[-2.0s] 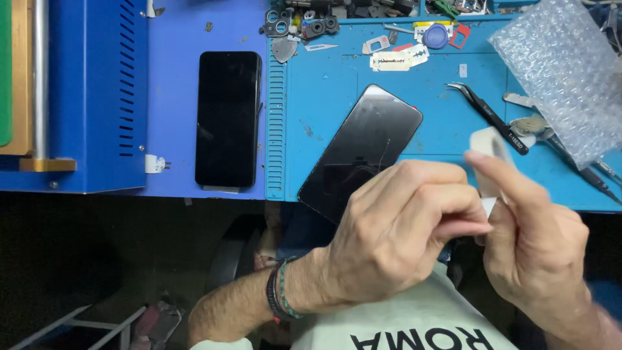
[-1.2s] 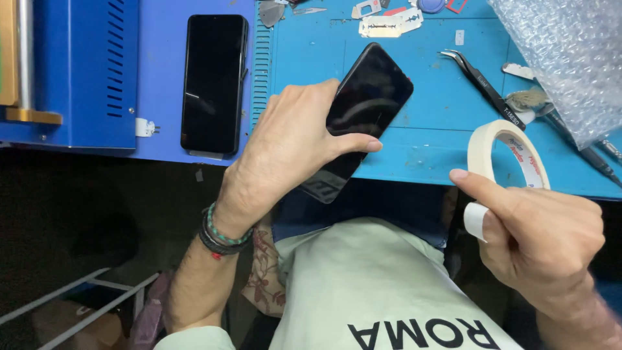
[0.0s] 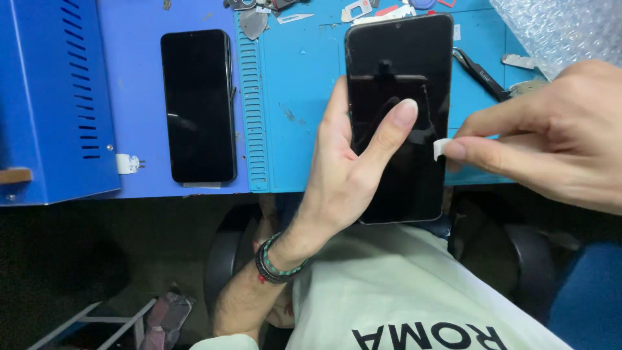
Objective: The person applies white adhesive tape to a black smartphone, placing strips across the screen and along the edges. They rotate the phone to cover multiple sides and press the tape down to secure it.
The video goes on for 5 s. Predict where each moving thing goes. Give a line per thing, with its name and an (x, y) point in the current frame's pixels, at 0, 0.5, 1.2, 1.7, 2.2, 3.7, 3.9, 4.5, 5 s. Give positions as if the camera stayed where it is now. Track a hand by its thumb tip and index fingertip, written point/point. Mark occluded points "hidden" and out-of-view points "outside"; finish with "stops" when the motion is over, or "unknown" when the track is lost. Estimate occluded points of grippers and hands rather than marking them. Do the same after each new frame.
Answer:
black smartphone with cracked screen: (399, 119) (404, 127) (414, 124) (418, 129) (450, 155) (454, 111) (426, 117) (427, 137) (417, 152)
roll of white masking tape: hidden hidden hidden (534, 132) hidden (493, 135) (506, 110) (539, 95) hidden
left hand: (407, 106)/(400, 66) (447, 138)/(411, 95) (451, 138)/(406, 112) (431, 144)/(407, 100) (441, 177)/(422, 98) (463, 185)/(478, 98) (436, 171)/(457, 111) (414, 175)/(421, 146) (406, 180)/(403, 150)
right hand: (448, 151)/(458, 169) (452, 135)/(461, 145) (455, 131)/(463, 148) (481, 144)/(476, 160) (528, 176)/(485, 186) (500, 165)/(480, 169) (508, 138)/(492, 152) (487, 152)/(484, 178) (494, 148)/(464, 156)

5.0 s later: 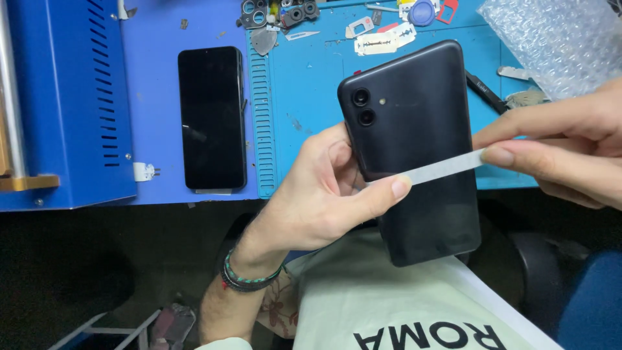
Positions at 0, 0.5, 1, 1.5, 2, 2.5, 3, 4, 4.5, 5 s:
black smartphone with cracked screen: (416, 154) (422, 162) (426, 104) (410, 118) (377, 121) (379, 141) (371, 135) (357, 116) (390, 105) (349, 102)
roll of white masking tape: hidden hidden hidden hidden (439, 132) (444, 97) (448, 94) (456, 91) (495, 79) (547, 50)
left hand: (407, 182)/(404, 154) (393, 174)/(403, 101) (418, 135)/(400, 69) (434, 192)/(421, 53) (403, 173)/(392, 61) (389, 183)/(403, 100) (383, 177)/(405, 97) (424, 134)/(414, 112) (432, 147)/(426, 113) (369, 72)/(389, 67)
right hand: (490, 152)/(462, 161) (490, 166)/(482, 191) (463, 136)/(465, 154) (445, 174)/(431, 188) (448, 148)/(426, 158) (436, 117)/(442, 130) (434, 113)/(433, 124) (428, 114)/(431, 113) (481, 114)/(472, 102) (548, 60)/outside

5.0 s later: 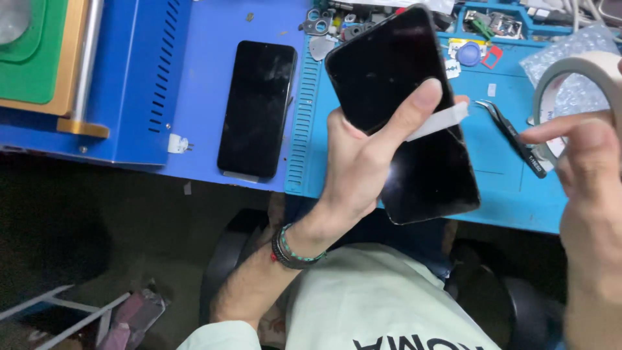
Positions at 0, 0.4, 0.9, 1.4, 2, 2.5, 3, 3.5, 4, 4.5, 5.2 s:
black smartphone with cracked screen: (406, 117) (425, 118) (441, 129) (480, 115) (475, 81) (480, 76) (462, 89) (464, 82) (442, 89) (433, 88) (457, 83)
roll of white masking tape: (581, 109) (542, 142) (522, 135) (560, 114) (545, 141) (544, 133) (547, 130) (567, 130) outside outside (614, 146)
left hand: (437, 93)/(448, 94) (460, 108)/(460, 101) (481, 111)/(475, 110) (445, 135)/(454, 119) (427, 82)/(452, 134) (468, 132)/(466, 177) (471, 104)/(470, 122) (469, 104)/(468, 120) (486, 131)/(462, 165) (496, 130)/(442, 172) (511, 154)/(482, 164)
right hand: (584, 117)/(588, 66) (474, 132)/(541, 111) (482, 139)/(503, 89) (533, 110)/(560, 77) (527, 130)/(560, 76) (533, 117)/(553, 65) (500, 133)/(553, 67) (543, 122)/(578, 55) (533, 165)/(545, 142) (533, 164)/(536, 152) (532, 156)/(614, 98)

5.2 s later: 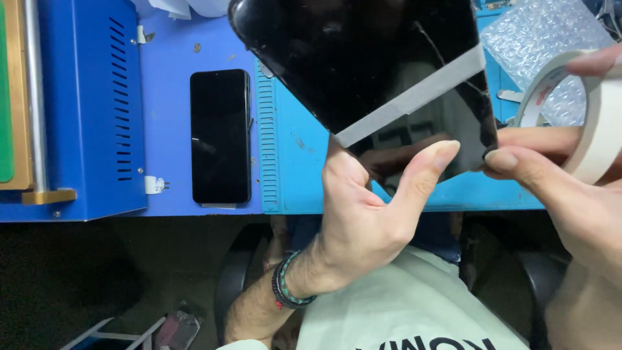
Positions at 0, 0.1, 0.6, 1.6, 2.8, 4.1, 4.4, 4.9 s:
black smartphone with cracked screen: (394, 83) (402, 71) (396, 68) (380, 78) (410, 104) (408, 96) stops
roll of white masking tape: (573, 119) (568, 112) (499, 141) (531, 111) (531, 160) (515, 163) (527, 153) (534, 154)
left hand: (449, 155)/(424, 169) (459, 147)/(461, 145) (426, 131)/(445, 99) (433, 126)/(431, 127) (445, 173)/(369, 47) (412, 133)/(368, 45) (423, 140)/(372, 40) (441, 169)/(367, 45)
right hand: (493, 141)/(565, 66) (492, 132)/(561, 61) (444, 197)/(488, 91) (469, 129)/(475, 104) (464, 169)/(481, 200) (480, 165)/(492, 193) (464, 162)/(478, 193) (469, 168)/(485, 194)

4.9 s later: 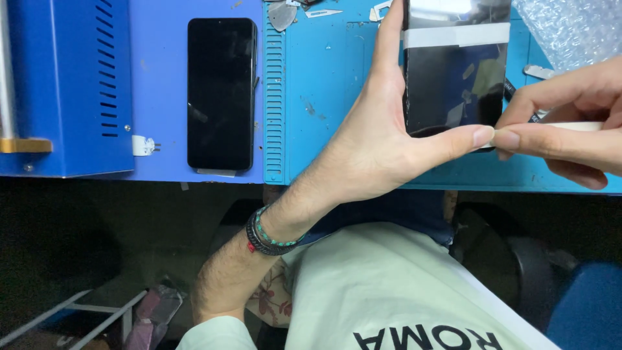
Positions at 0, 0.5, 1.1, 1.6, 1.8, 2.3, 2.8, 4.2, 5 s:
black smartphone with cracked screen: (455, 49) (454, 48) (452, 44) (450, 45) (447, 48) (448, 42) (459, 36) (439, 44) (433, 64)
roll of white masking tape: (569, 127) (569, 125) (573, 126) (585, 124) (586, 126) (600, 123) hidden (548, 94) (559, 122)
left hand: (491, 128)/outside (486, 127)/outside (474, 120)/outside (472, 127)/outside (471, 131)/outside (472, 141)/outside (468, 157)/outside (473, 158)/(461, 37) (480, 182)/(474, 65)
right hand: (494, 140)/(507, 170) (494, 135)/(507, 164) (495, 133)/(509, 160) (509, 129)/(508, 150) (512, 132)/(507, 150) (528, 137)/(520, 151) (532, 151)/(514, 168) (488, 154)/(489, 158) (517, 167)/(495, 167)

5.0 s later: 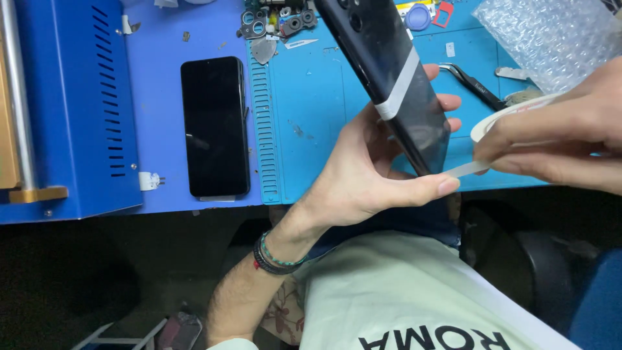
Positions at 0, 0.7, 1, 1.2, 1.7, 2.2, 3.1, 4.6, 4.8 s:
black smartphone with cracked screen: (397, 83) (388, 90) (393, 89) (388, 85) (387, 79) (427, 52) (409, 80) (394, 72) (373, 63)
roll of white masking tape: (530, 119) hidden hidden hidden (514, 118) (568, 123) (520, 144) (483, 117) (477, 121)
left hand: (453, 186)/(436, 78) (455, 188)/(446, 74) (453, 170)/(474, 105) (456, 148)/(456, 86) (459, 157)/(442, 63) (450, 159)/(395, 42) (448, 180)/(418, 56) (430, 177)/(453, 119) (440, 167)/(440, 129)
right hand: (498, 165)/(478, 167) (477, 126)/(489, 134) (471, 123)/(490, 130) (465, 118)/(465, 116) (476, 139)/(470, 143) (483, 136)/(496, 156) (478, 164)/(462, 177) (461, 158)/(461, 165) (449, 163)/(440, 158)

